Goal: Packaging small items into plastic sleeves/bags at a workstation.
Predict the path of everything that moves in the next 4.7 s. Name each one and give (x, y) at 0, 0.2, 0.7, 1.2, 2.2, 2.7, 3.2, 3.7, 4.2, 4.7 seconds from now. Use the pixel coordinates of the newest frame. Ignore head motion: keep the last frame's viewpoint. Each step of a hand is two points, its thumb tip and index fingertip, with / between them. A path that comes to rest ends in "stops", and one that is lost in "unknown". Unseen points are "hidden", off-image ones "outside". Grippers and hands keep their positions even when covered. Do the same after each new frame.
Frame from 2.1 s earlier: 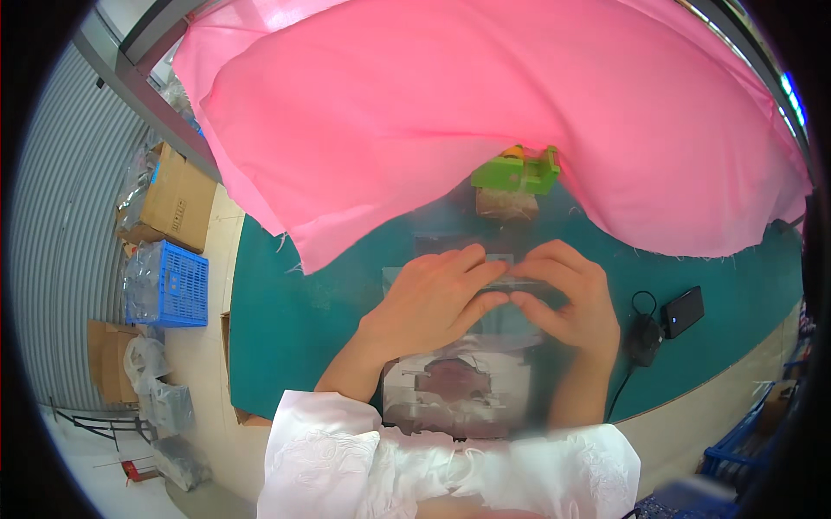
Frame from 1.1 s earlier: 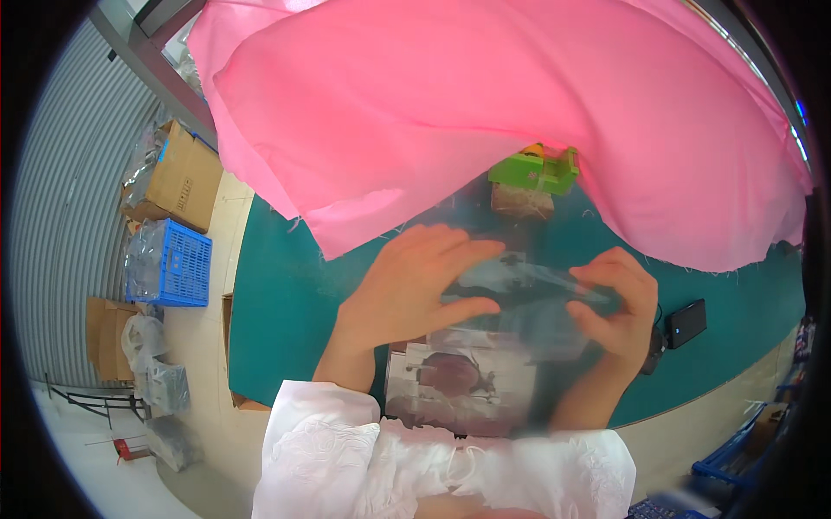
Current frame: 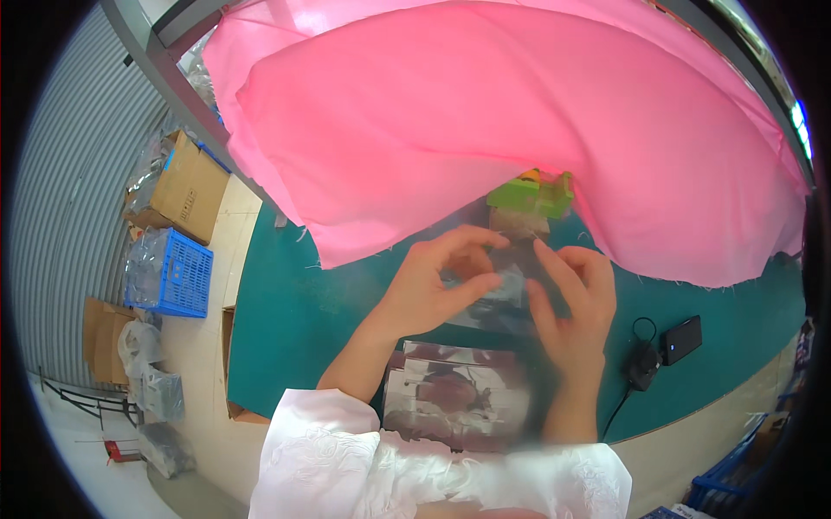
clear plastic box sleeve: (500, 285) (500, 289) (497, 302) (495, 314) (525, 287) (498, 305) (471, 325) (475, 328) (478, 314) (463, 328)
left hand: (488, 286)/(495, 247) (499, 287)/(504, 249) (507, 295)/(514, 233) (509, 304)/(522, 285) (446, 274)/(436, 253) (506, 312)/(522, 263) (512, 320)/(533, 263) (515, 321)/(524, 295) (514, 319)/(524, 269) (513, 335)/(524, 291)
right hand: (536, 291)/(541, 246) (523, 292)/(531, 249) (513, 301)/(525, 256) (517, 306)/(526, 278) (579, 293)/(623, 234) (543, 311)/(554, 291) (537, 317)/(544, 285) (531, 311)/(536, 292) (540, 317)/(547, 295) (529, 326)/(528, 304)

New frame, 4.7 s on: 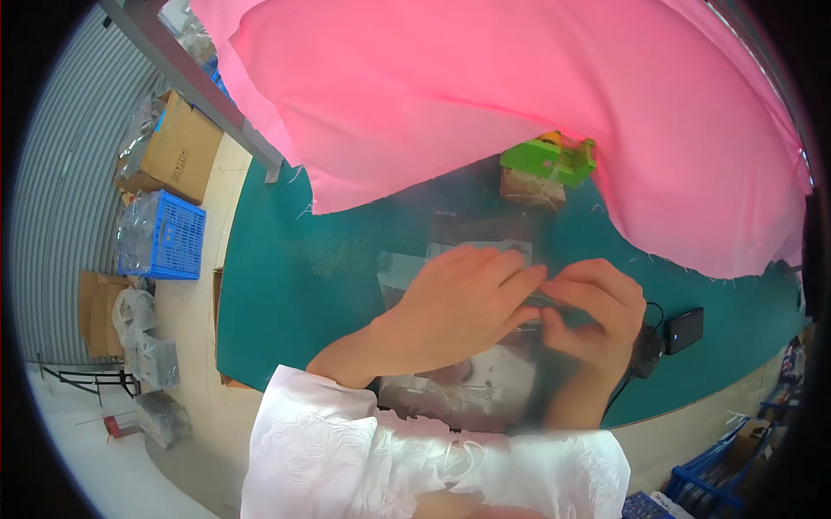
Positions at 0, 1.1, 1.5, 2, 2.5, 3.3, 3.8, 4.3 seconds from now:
clear plastic box sleeve: (473, 305) (484, 312) (498, 315) (511, 318) (523, 320) (537, 323) (545, 317) (543, 317)
left hand: (528, 316)/(544, 269) (530, 316)/(509, 307) (519, 314)/(517, 303) (522, 311)/(508, 302) (518, 311)/(514, 304) (515, 309)/(517, 304) (513, 293)/(511, 299) (501, 297)/(507, 298)
right hand: (545, 307)/(549, 284) (552, 307)/(550, 291) (554, 307)/(552, 295) (565, 305)/(565, 291) (578, 301)/(579, 287) (598, 302)/(600, 283) (608, 299)/(611, 281) (610, 295)/(614, 279)

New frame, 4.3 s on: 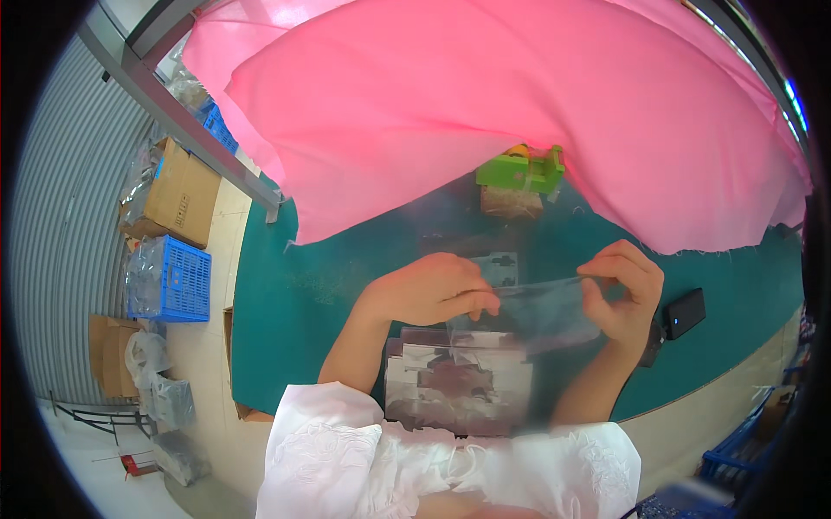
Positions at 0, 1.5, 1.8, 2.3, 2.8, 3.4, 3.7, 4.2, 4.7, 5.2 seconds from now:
clear plastic box sleeve: (526, 315) (475, 309) (476, 274) (501, 261) (478, 255) (463, 258) (474, 271) (474, 274) (474, 280) (480, 281)
left hand: (485, 302)/(492, 303) (504, 303)/(509, 286) (499, 291)/(509, 267) (455, 290)/(450, 280) (444, 265)/(443, 261) (435, 298)/(438, 289) (432, 301)/(437, 298) (436, 301)/(438, 301) (439, 302)/(440, 303) (439, 307)/(446, 305)
right hand: (587, 286)/(587, 269) (521, 303)/(523, 284) (523, 296)/(525, 280) (557, 283)/(561, 276) (523, 282)/(521, 276) (516, 292)/(518, 282) (519, 307)/(523, 298) (509, 262)/(512, 245) (484, 265)/(487, 250) (494, 261)/(490, 245)

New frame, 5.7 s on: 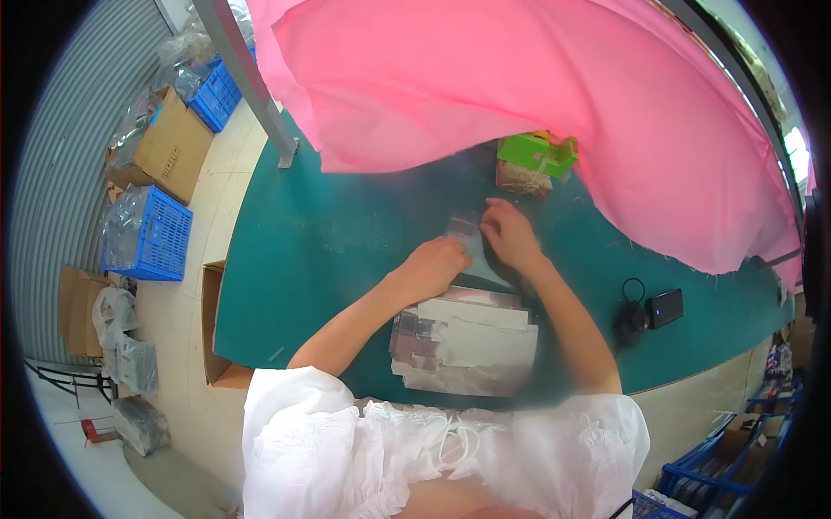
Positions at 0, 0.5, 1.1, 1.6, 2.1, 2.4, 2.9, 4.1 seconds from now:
clear plastic box sleeve: (478, 253) (477, 236) (487, 228) (497, 220) stops
clear plastic box sleeve: (464, 344) (464, 344) (464, 344) (464, 344) (486, 355) (543, 237) (530, 199) (503, 252)
left hand: (447, 271)/(456, 270) (459, 260)/(456, 256) (545, 475)/(722, 353) outside/(483, 505) outside (546, 262)/(564, 187) (522, 209)/(543, 147) (524, 241)/(527, 222)
right hand: (485, 225)/(487, 213) (481, 211)/(479, 203) (455, 387)/(440, 349) (471, 340)/(461, 337) (561, 347)/(546, 339) (605, 256)/(590, 254) (560, 195)/(562, 169) (540, 235)/(543, 224)

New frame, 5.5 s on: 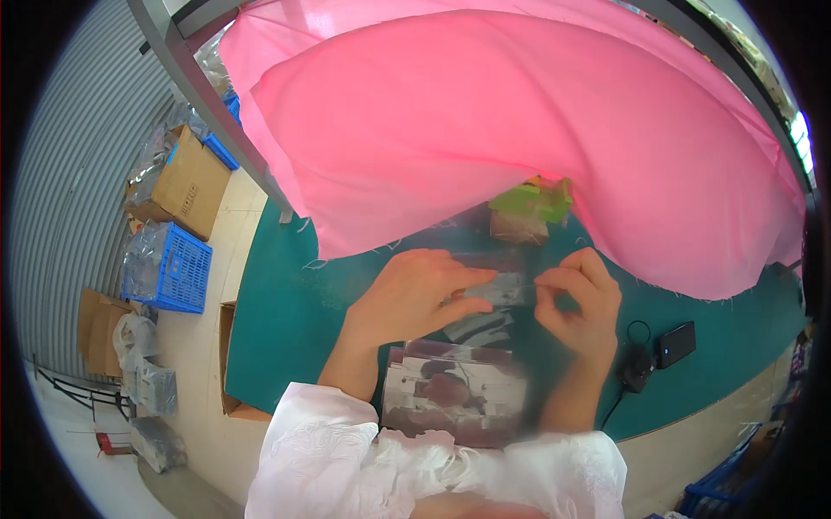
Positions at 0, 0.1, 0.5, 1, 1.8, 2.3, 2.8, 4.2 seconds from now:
clear plastic box sleeve: (486, 309) (496, 294) (505, 284) (498, 285) (453, 301) (453, 316) (471, 309) (509, 291)
left hand: (482, 299)/(485, 291) (480, 299)/(483, 289) (472, 295)/(486, 276) (495, 287)/(517, 246) (504, 300)/(510, 258) (500, 313)/(500, 295) (511, 309)/(513, 291) (514, 297)/(510, 289)
right hand: (545, 292)/(542, 284) (547, 291)/(544, 282) (557, 289)/(555, 278) (511, 293)/(516, 270) (521, 295)/(535, 265) (515, 306)/(521, 293) (527, 300)/(529, 290) (566, 281)/(568, 273)

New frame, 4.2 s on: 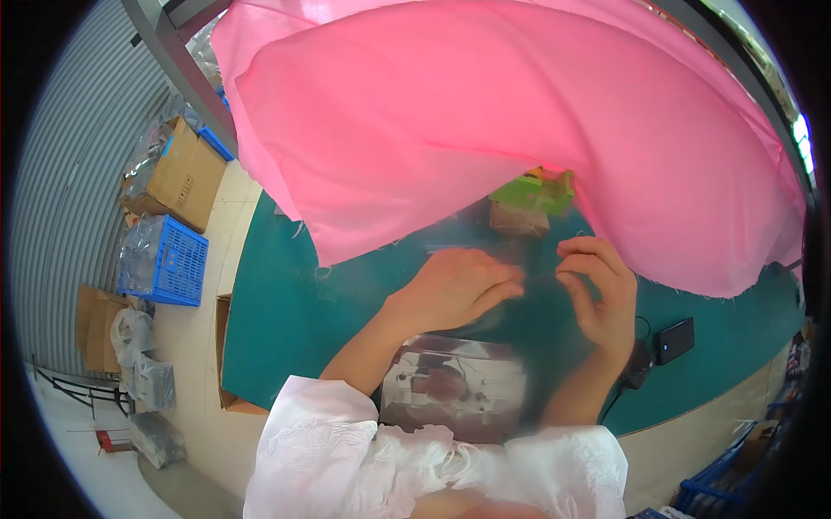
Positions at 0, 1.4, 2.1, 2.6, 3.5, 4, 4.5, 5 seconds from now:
clear plastic box sleeve: (506, 285) (522, 277) (530, 276) (529, 270) (497, 294) (490, 290) (486, 274) (486, 273)
left hand: (512, 292)/(507, 283) (497, 285)/(493, 276) (490, 282)/(489, 270) (478, 275)/(483, 262) (496, 291)/(522, 238) (510, 290)/(523, 236) (500, 276)/(508, 239) (501, 281)/(503, 269)
right hand: (565, 276)/(567, 268) (589, 270)/(593, 265) (598, 267)/(603, 263) (606, 265)/(611, 262) (509, 300)/(511, 272) (527, 285)/(550, 273) (519, 268)/(513, 255) (519, 264)/(518, 261)

